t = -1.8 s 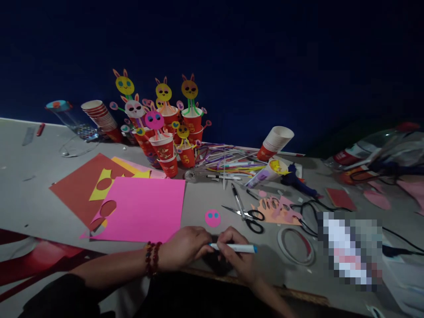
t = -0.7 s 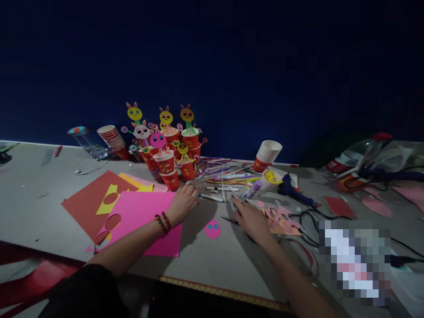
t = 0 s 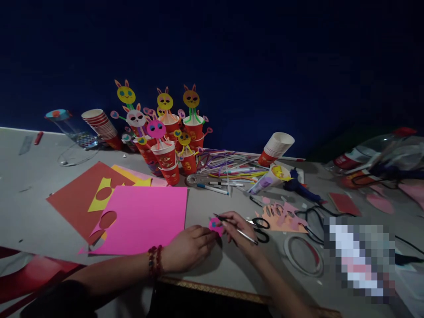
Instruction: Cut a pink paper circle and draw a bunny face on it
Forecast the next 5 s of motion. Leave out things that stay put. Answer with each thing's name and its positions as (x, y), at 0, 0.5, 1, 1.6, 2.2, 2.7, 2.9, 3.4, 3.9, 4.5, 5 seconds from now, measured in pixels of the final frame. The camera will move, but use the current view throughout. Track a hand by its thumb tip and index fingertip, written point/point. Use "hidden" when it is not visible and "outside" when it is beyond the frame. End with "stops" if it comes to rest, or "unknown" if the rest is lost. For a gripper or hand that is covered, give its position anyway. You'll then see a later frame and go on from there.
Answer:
right hand: (224, 221)/(221, 218) (222, 222)/(220, 228) (221, 222)/(220, 227) (220, 222)/(219, 227) (220, 222)/(219, 228) (220, 222)/(219, 228) (220, 222)/(219, 228) (220, 223)/(219, 228) (220, 223)/(219, 229) (222, 224)/(220, 229) (224, 222)/(223, 229)

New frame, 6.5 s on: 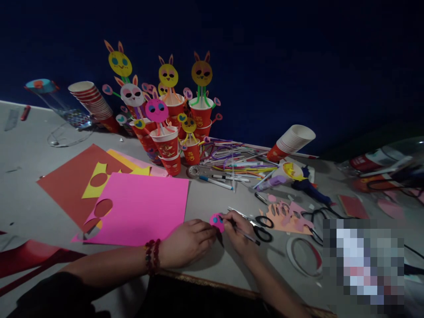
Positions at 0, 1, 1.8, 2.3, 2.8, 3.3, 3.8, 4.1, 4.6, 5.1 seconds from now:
pen with black grip: (240, 231) (241, 231) (241, 231) (241, 231) (243, 232) (247, 232) (249, 232) (247, 232) stops
right hand: (224, 219)/(223, 225) (225, 219)/(223, 225) (225, 219)/(224, 225) (225, 220)/(224, 226) (227, 220)/(224, 227) (230, 220)/(227, 226) stops

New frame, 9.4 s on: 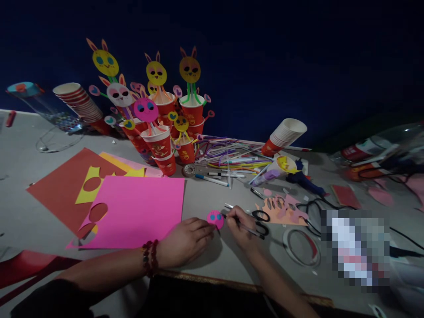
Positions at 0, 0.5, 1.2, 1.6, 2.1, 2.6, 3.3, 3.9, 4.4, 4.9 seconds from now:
pen with black grip: (244, 227) (247, 226) (254, 222) (263, 226) (278, 226) (326, 241) (298, 227) (290, 230) (290, 246) hidden
black pen cap: hidden hidden hidden hidden hidden (263, 197) (254, 201) (260, 219) (258, 249) (248, 225)
left hand: (208, 244)/(214, 239) (208, 245)/(215, 238) (206, 240)/(213, 235) (211, 230)/(215, 212) (219, 181)/(222, 179) (257, 195)/(252, 193) (257, 203)/(255, 200) (262, 222)/(261, 221) (257, 252)/(258, 254) (243, 227)/(244, 226)
right hand: (229, 216)/(229, 223) (231, 214)/(230, 218) (241, 215)/(235, 205) (252, 218)/(246, 207) (267, 218)/(266, 215) (315, 223)/(310, 220) (294, 219)/(292, 225) (285, 219)/(274, 225) (281, 234)/(272, 249) unknown

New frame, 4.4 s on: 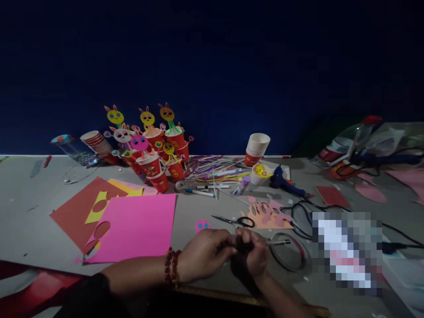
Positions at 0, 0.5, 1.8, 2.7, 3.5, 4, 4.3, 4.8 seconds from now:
pen with black grip: (264, 243) hidden (272, 239) (220, 232) stops
black pen cap: (233, 246) (223, 225) (191, 243) (188, 252) stops
left hand: (232, 249)/(233, 252) (219, 227)/(221, 227) (181, 245)/(189, 243) (192, 248)/(200, 236) stops

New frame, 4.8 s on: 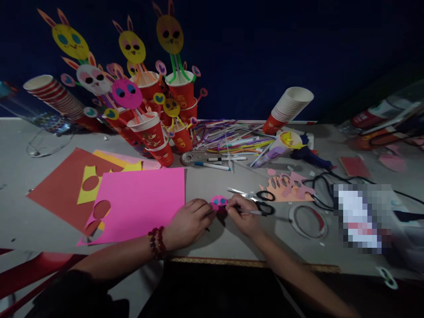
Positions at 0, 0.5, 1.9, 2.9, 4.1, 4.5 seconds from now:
pen with black grip: (244, 210) (245, 211) (246, 210) (270, 232) (267, 264) (275, 268)
black pen cap: (207, 230) (207, 230) (207, 230) (213, 220) hidden hidden
left hand: (210, 226)/(218, 215) (209, 226)/(217, 214) (209, 225)/(218, 215) (209, 220)/(219, 209) (243, 272)/(240, 256) (260, 285)/(259, 272)
right hand: (230, 205)/(231, 213) (231, 205)/(233, 213) (232, 205)/(234, 213) (255, 227)/(250, 228) (241, 259)/(241, 265) (249, 260)/(251, 267)

